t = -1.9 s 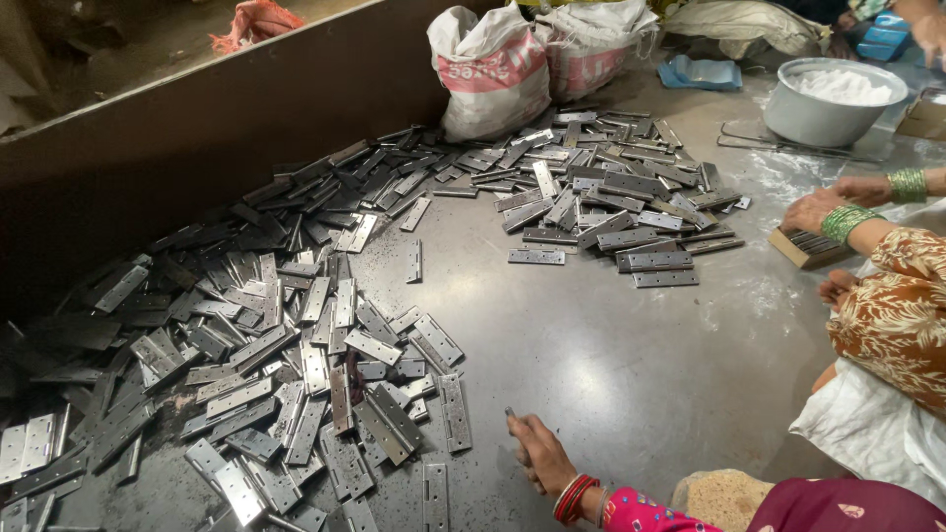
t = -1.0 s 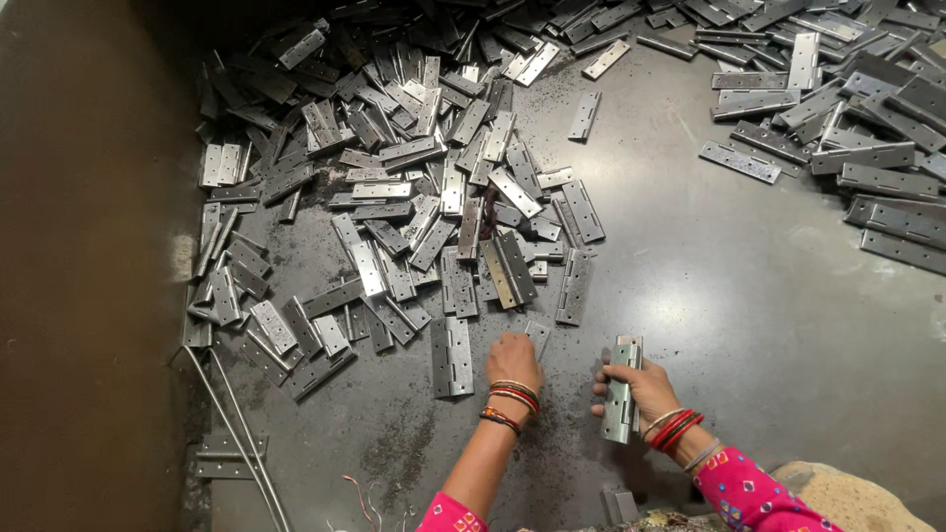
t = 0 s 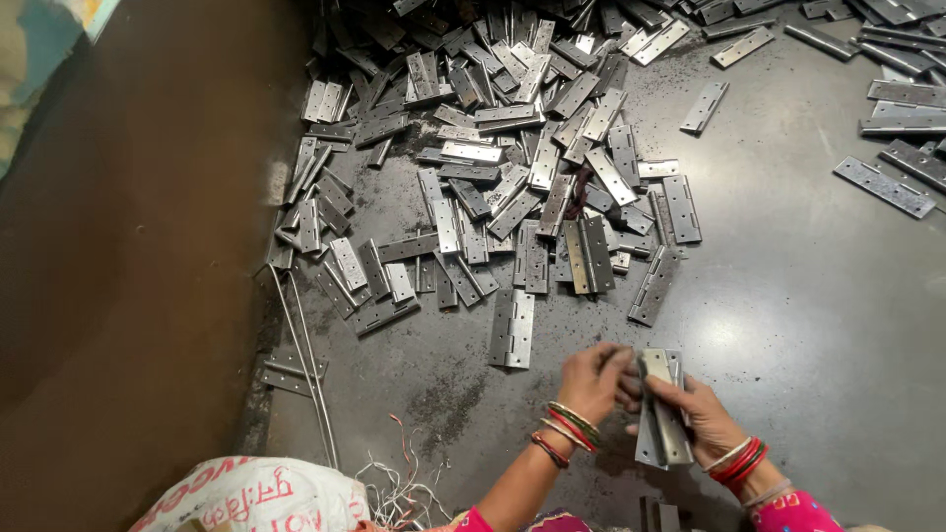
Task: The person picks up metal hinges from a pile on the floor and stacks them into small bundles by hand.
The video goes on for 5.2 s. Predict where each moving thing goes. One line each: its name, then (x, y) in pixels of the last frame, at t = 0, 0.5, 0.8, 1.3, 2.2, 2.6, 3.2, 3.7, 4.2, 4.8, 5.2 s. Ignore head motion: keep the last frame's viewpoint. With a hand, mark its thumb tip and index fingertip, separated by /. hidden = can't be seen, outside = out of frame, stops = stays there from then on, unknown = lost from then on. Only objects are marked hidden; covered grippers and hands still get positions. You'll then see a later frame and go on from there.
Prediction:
small stack of steel hinges: (662, 409) (660, 407) (668, 402) (665, 397) (691, 372) (711, 374) (709, 376) (710, 381) outside hidden hidden
shiny steel hinge: (511, 328) (527, 325) (534, 329) (598, 361) hidden hidden hidden hidden hidden hidden hidden
brass-tinted hinge: (587, 256) (587, 256) (587, 256) (587, 256) (613, 270) (717, 381) hidden hidden hidden hidden hidden
dark steel hinge: (653, 285) (653, 285) (653, 285) (653, 285) (653, 285) (653, 285) (678, 261) (658, 317) hidden hidden hidden
left hand: (615, 352)/(618, 347) (530, 314)/(505, 306) (528, 316)/(508, 314) (594, 353)/(596, 348) (615, 259)/(611, 254) (667, 287)/(654, 278) (666, 252)/(664, 243) (664, 324)/(666, 310) (662, 389)/(664, 360) (561, 390)/(555, 373) (315, 377)/(269, 373)
right hand: (656, 379)/(647, 380) (645, 383)/(647, 377) (653, 381)/(654, 376) (659, 377)/(654, 369) (689, 343)/(679, 341) (709, 346)/(696, 346) (704, 345)/(690, 346) (731, 347)/(706, 348) outside (661, 418)/(674, 387) (612, 432)/(621, 405)

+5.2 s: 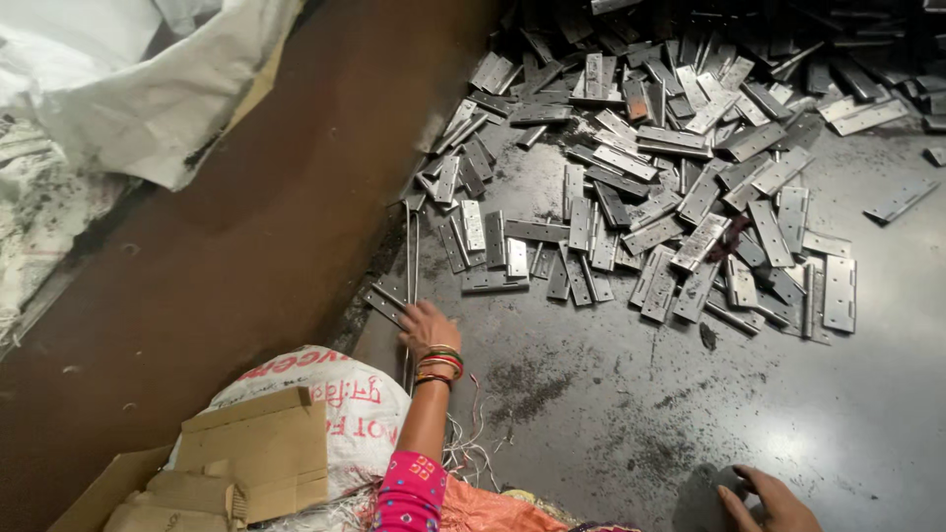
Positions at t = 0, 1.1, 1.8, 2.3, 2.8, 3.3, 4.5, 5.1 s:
long bent wire hook: (411, 288) (504, 142) (463, 151) (465, 175) (520, 222) (504, 187) (606, 180) (475, 116)
grey steel hinge: (389, 304) (357, 263) (398, 204) (386, 204) (386, 204) (471, 261) (476, 333) (476, 333)
left hand: (454, 316)/(418, 297) (363, 233)/(339, 231) (381, 172)/(373, 171) (358, 154)/(338, 151) (381, 155)/(355, 158) (436, 192)/(433, 183) (415, 135)/(413, 127) (376, 108)/(370, 101)
right hand: (713, 481)/(728, 459) (481, 180)/(482, 165) (441, 156)/(436, 141) (457, 202)/(456, 185) (512, 245)/(511, 224) (490, 224)/(490, 199) (532, 243)/(532, 219) (493, 151)/(488, 133)

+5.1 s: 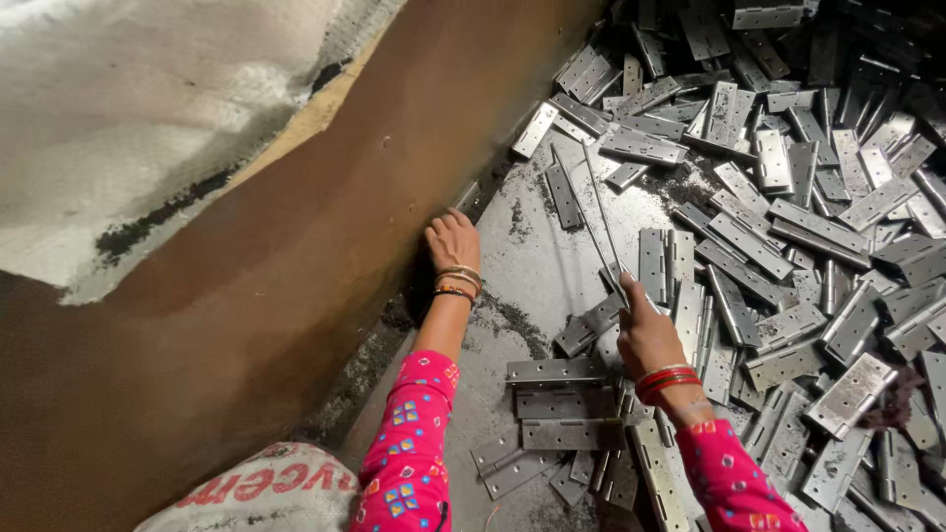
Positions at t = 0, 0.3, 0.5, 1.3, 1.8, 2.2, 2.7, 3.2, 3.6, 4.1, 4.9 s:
long bent wire hook: (596, 229) (658, 364) (695, 365) (683, 442) (738, 349) outside outside outside stops
folded steel hinge: (467, 201) (476, 205) (494, 219) hidden hidden hidden hidden hidden hidden hidden hidden
left hand: (458, 213)/(449, 197) (454, 210)/(452, 212) (495, 228)/(489, 229) (615, 326)/(592, 296) (691, 472)/(622, 390) outside outside outside outside outside outside
right hand: (631, 327)/(629, 291) (672, 473)/(688, 429) (724, 474)/(741, 436) (743, 531)/(754, 483) (821, 485)/(813, 446) outside outside outside outside outside outside

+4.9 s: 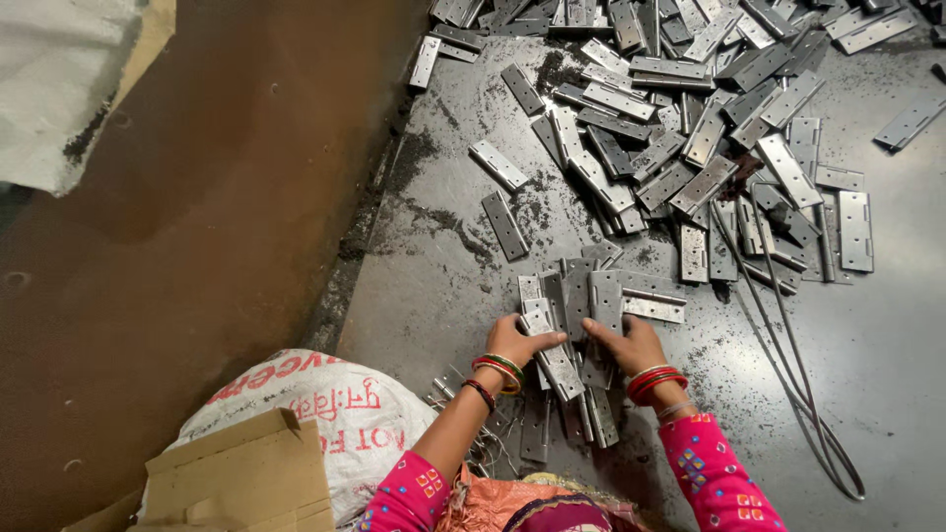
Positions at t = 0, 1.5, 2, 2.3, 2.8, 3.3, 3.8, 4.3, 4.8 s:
thick bundle of folded hinges: (573, 325) (642, 342) (655, 339) (685, 360) (673, 348) (669, 368) (711, 366) (682, 358) (692, 363)
left hand: (559, 339)/(535, 328) (631, 372)/(621, 304) (641, 362)/(644, 315) (661, 388)/(667, 301) (649, 364)/(652, 316) (649, 376)/(666, 318) (683, 376)/(694, 323) (665, 368)/(675, 324) (677, 382)/(682, 311)
right hand: (587, 325)/(613, 327) (646, 382)/(656, 323) (650, 368)/(662, 330) (665, 405)/(686, 327) (660, 371)/(669, 342) (656, 402)/(676, 337) (684, 391)/(710, 338) (663, 378)/(685, 334) (669, 396)/(703, 334)

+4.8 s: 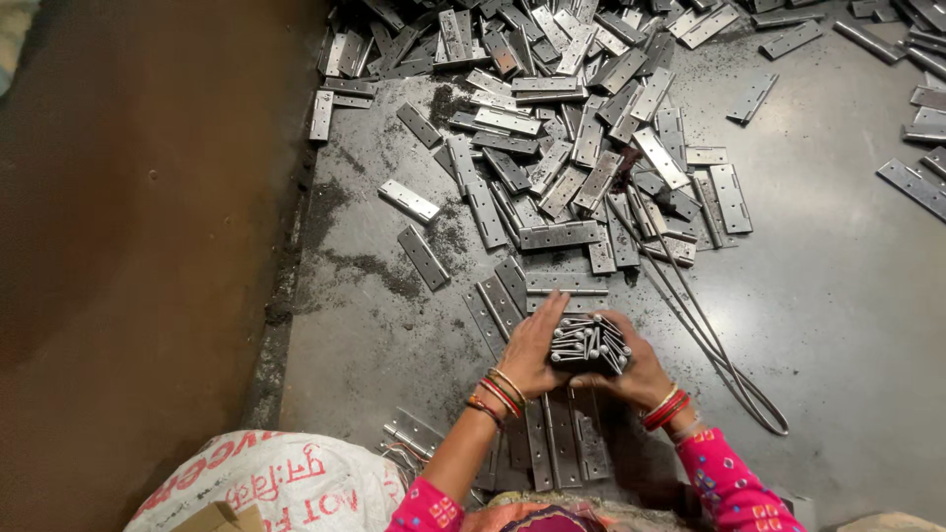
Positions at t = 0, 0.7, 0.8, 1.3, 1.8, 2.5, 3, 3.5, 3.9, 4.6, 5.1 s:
thick bundle of folded hinges: (588, 346) (734, 383) (819, 371) outside hidden hidden hidden hidden hidden hidden hidden
stack of dark steel hinges: hidden hidden hidden hidden (672, 421) (683, 402) (683, 401) (732, 388) (715, 406) (657, 408) (684, 426)
grey steel hinge: (414, 436) (414, 436) (414, 436) (414, 436) (414, 436) (414, 436) (414, 436) (414, 436) (414, 436) (414, 436) (452, 438)
dark steel hinge: (579, 440) (579, 440) (579, 440) (579, 440) (579, 440) (579, 440) (579, 440) (598, 370) (568, 409) (649, 403) hidden
left hand: (581, 366)/(569, 301) (741, 424)/(716, 366) (746, 434)/(736, 374) (641, 457)/(649, 440) (647, 434)/(649, 428) (599, 388)/(592, 379) (584, 430)/(567, 407) (608, 387)/(601, 378) (544, 372)/(555, 378) (647, 403)/(634, 394) (466, 465)/(417, 418)
right hand: (576, 380)/(593, 317) (759, 388)/(723, 369) (897, 376)/(853, 354) outside (748, 395)/(751, 364) (675, 411)/(676, 385) (678, 404)/(675, 386) (728, 380)/(718, 376) (702, 383)/(693, 396) (648, 409)/(641, 408) (667, 390)/(661, 394)

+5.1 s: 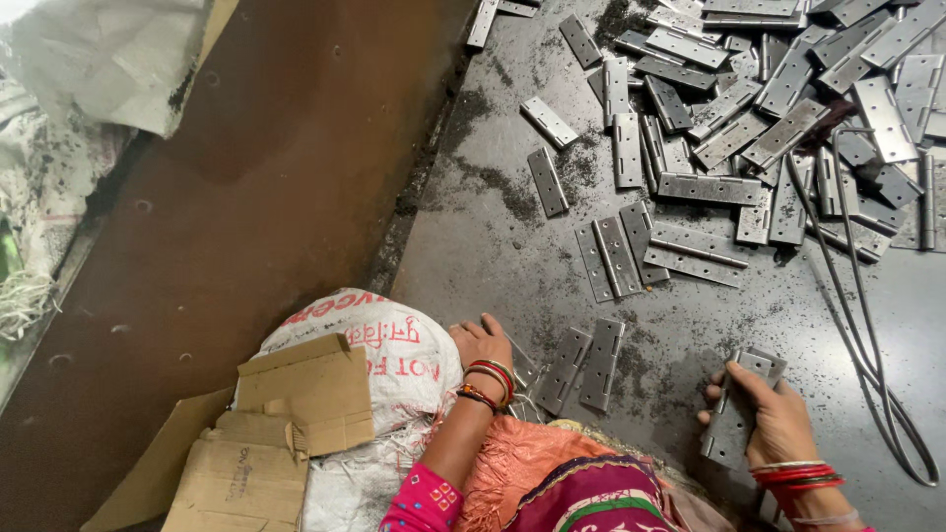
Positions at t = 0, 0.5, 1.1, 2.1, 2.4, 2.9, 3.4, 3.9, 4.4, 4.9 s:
stack of dark steel hinges: (742, 406) (730, 416) (754, 402) (719, 418) (722, 425) (781, 399) (802, 398) (788, 409) (794, 409) (784, 404)
grey steel hinge: (513, 359) (539, 352) (731, 422) hidden hidden hidden hidden hidden hidden hidden
grey steel hinge: (608, 259) (608, 259) (608, 259) (633, 276) (604, 285) (785, 395) hidden hidden hidden hidden
shiny steel hinge: (696, 256) (696, 256) (696, 256) (696, 256) (696, 256) (696, 256) (723, 287) (730, 301) (711, 269) (666, 315)
left hand: (510, 370)/(479, 317) (529, 341)/(523, 324) (677, 422)/(699, 419) (615, 264)/(618, 235) (585, 272)/(594, 258) (709, 382)/(730, 386) (759, 245)/(741, 233) (743, 297)/(716, 271) (720, 266)/(715, 261) (700, 295)/(691, 288)
right hand: (736, 366)/(730, 369) (724, 378)/(719, 376) (757, 371)/(736, 367) (715, 384)/(707, 380) (719, 384)/(711, 378) (799, 377)/(778, 362) (818, 373)/(792, 363) (803, 384)/(779, 374) (808, 382)/(785, 371) (804, 374)/(778, 367)

